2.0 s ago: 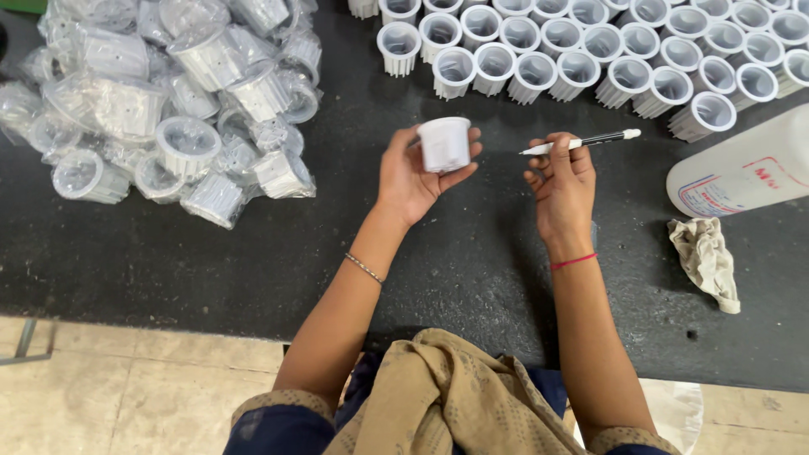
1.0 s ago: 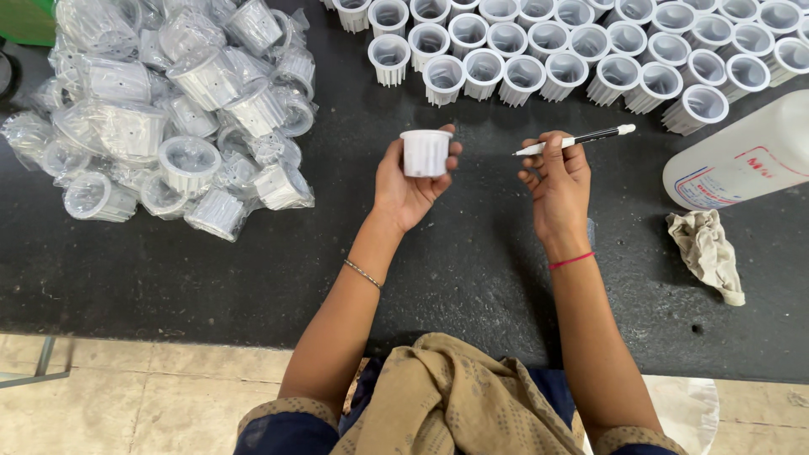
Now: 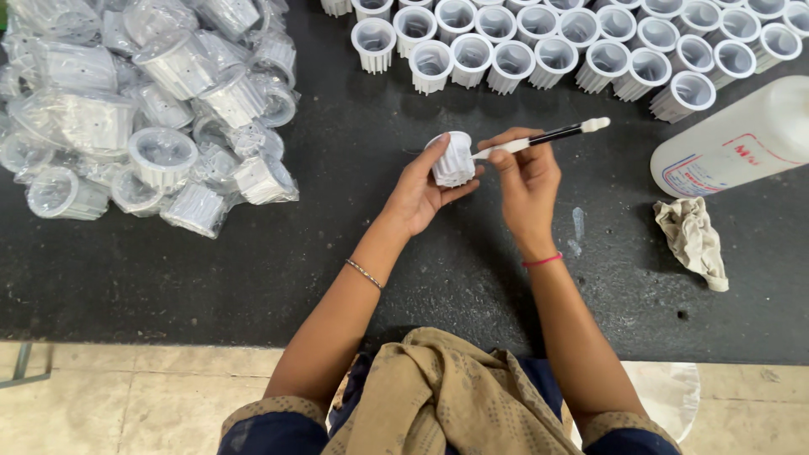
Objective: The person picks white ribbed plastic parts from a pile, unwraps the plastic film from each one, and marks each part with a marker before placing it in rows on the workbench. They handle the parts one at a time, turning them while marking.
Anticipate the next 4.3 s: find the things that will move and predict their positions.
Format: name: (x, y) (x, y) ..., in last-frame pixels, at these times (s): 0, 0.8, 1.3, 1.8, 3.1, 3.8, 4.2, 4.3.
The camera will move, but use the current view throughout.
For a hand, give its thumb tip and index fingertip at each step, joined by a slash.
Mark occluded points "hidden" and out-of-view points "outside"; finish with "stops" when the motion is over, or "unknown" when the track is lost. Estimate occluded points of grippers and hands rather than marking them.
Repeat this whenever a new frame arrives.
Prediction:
black and white marker: (541, 138) (512, 145) (499, 145) stops
right hand: (496, 149)/(501, 140) (475, 158)/(475, 151) (472, 155)/(470, 151) stops

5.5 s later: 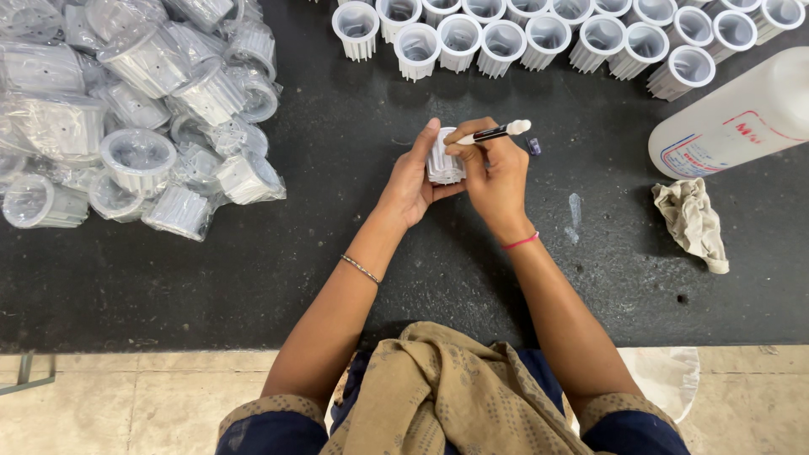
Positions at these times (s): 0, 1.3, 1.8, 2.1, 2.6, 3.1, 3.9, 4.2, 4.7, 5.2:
black and white marker: (489, 133) (487, 134) (491, 131) (483, 135) (493, 131) (488, 135) (543, 115) (565, 114) (496, 137) (482, 140)
right hand: (460, 143)/(456, 140) (458, 143)/(454, 140) (459, 141)/(456, 139) (457, 144)/(454, 142) (458, 140)/(457, 138) (456, 142)/(453, 141) (503, 119)/(506, 115) (525, 115)/(527, 110) (462, 146)/(460, 143) (460, 149)/(452, 147)

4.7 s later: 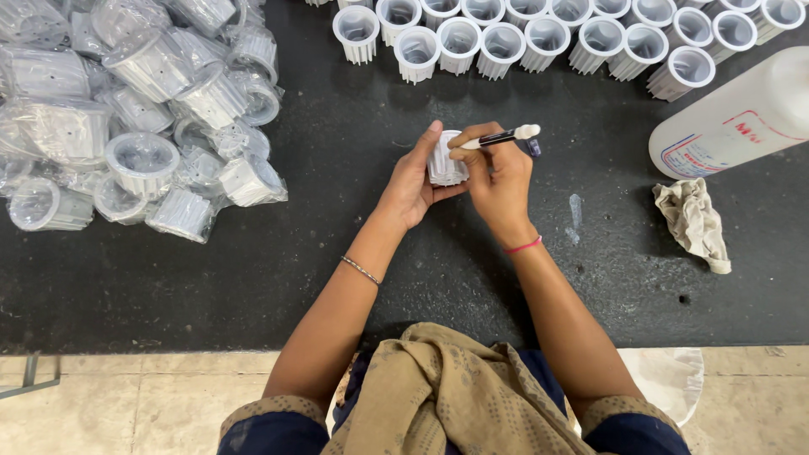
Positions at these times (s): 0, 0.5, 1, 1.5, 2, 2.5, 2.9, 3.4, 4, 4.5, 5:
black and white marker: (496, 138) (481, 141) (476, 143) (489, 135) (496, 128) (559, 113) (498, 135) (483, 141) (489, 134) (481, 139) (521, 121)
right hand: (462, 146)/(459, 144) (459, 150)/(452, 148) (455, 148)/(450, 148) (458, 143)/(455, 140) (461, 141)/(460, 136) (521, 115)/(523, 110) (464, 145)/(463, 141) (458, 147)/(452, 147) (457, 144)/(453, 142) (457, 146)/(450, 146) (477, 129)/(482, 125)

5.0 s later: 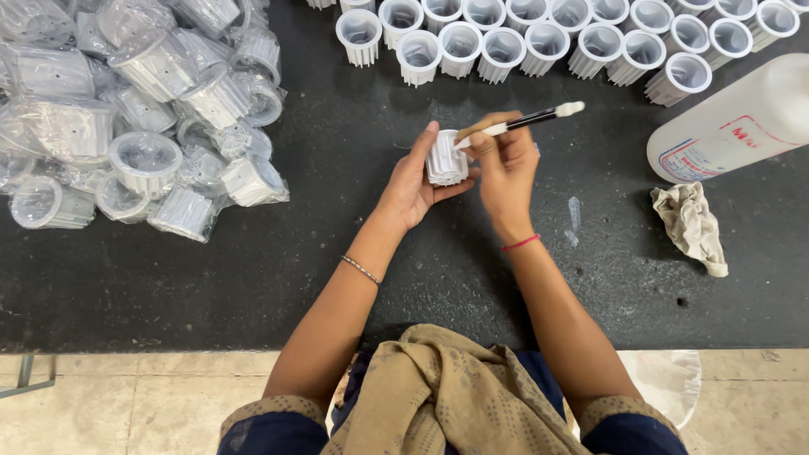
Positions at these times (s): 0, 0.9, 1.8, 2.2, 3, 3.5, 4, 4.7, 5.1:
black and white marker: (520, 124) (499, 138) (480, 144) (477, 144) (485, 141) (485, 139) (477, 142) (572, 117) (568, 116)
left hand: (429, 126)/(460, 142) (434, 127)/(459, 142) (431, 127)/(456, 143) (431, 127)/(456, 143) (431, 127)/(456, 143) (432, 128)/(457, 144) (431, 128)/(456, 144) (430, 127)/(458, 142) (434, 132)/(439, 136)
right hand: (476, 131)/(481, 128) (465, 147)/(463, 145) (458, 149)/(451, 149) (457, 149)/(451, 148) (458, 148)/(453, 146) (456, 149)/(453, 147) (456, 150)/(453, 147) (540, 114)/(538, 112) (538, 114)/(535, 112)

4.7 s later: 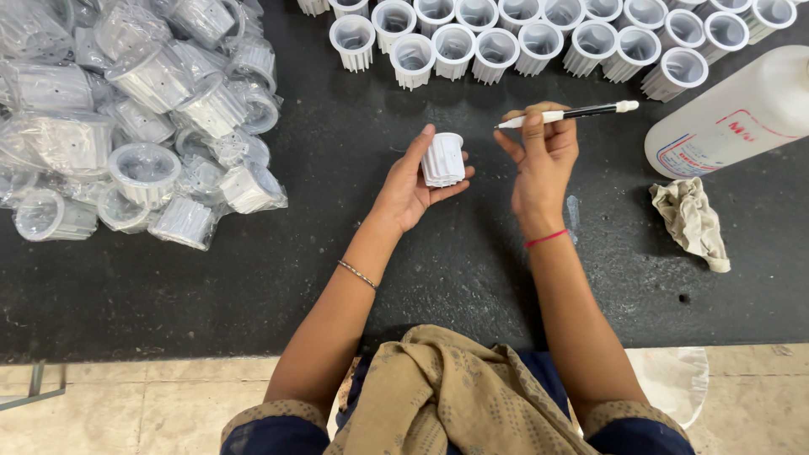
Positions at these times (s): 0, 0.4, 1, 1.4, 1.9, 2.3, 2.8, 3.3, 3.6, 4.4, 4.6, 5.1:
white ribbed plastic part: (444, 159) (436, 158) (424, 155) (424, 151) (420, 142) stops
black and white marker: (566, 115) (560, 115) (546, 114) (539, 115) (538, 117) (538, 120) (533, 120) stops
left hand: (425, 129)/(453, 143) (429, 134)/(435, 138) (406, 119)/(429, 136) (412, 122)/(415, 134) (376, 110)/(427, 124) (379, 115)/(432, 128) (378, 115)/(427, 129) (376, 115)/(426, 129) (377, 115)/(422, 129) (369, 118)/(422, 128) stops
right hand: (534, 113)/(532, 111) (532, 112)/(530, 111) (528, 112)/(525, 111) (524, 113)/(520, 113) (520, 116)/(515, 116) (519, 117)/(514, 118) (515, 117)/(509, 119) stops

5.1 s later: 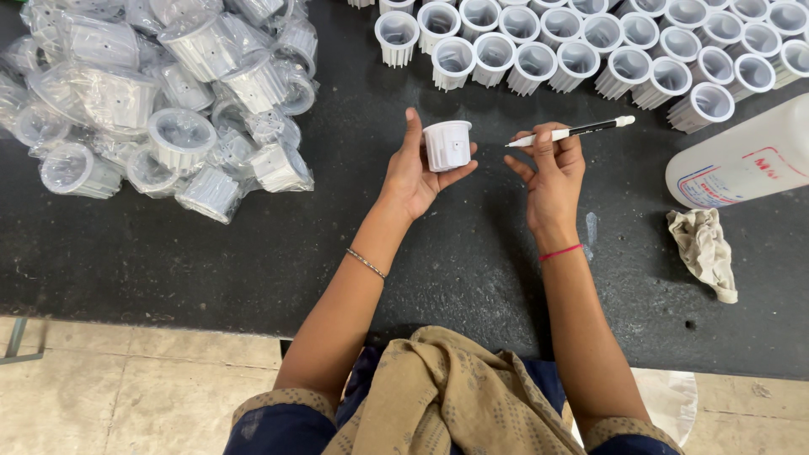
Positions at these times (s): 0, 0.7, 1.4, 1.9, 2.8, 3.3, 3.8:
white ribbed plastic part: (447, 145) (450, 146) (451, 148) (451, 149) (479, 140) (547, 126) (674, 125)
black and white marker: (570, 131) (566, 132) (565, 132) (551, 131) (484, 195) stops
left hand: (405, 111)/(454, 129) (412, 112)/(456, 131) (424, 112)/(454, 129) (432, 116)/(450, 124) (489, 171)/(466, 96) (474, 166)/(439, 96) (451, 145)/(433, 105)
right hand: (546, 130)/(539, 131) (542, 131)/(535, 132) (542, 131)/(535, 132) (525, 137)/(520, 139) (480, 178)/(494, 142) (509, 152)/(543, 119) (636, 121)/(699, 112)

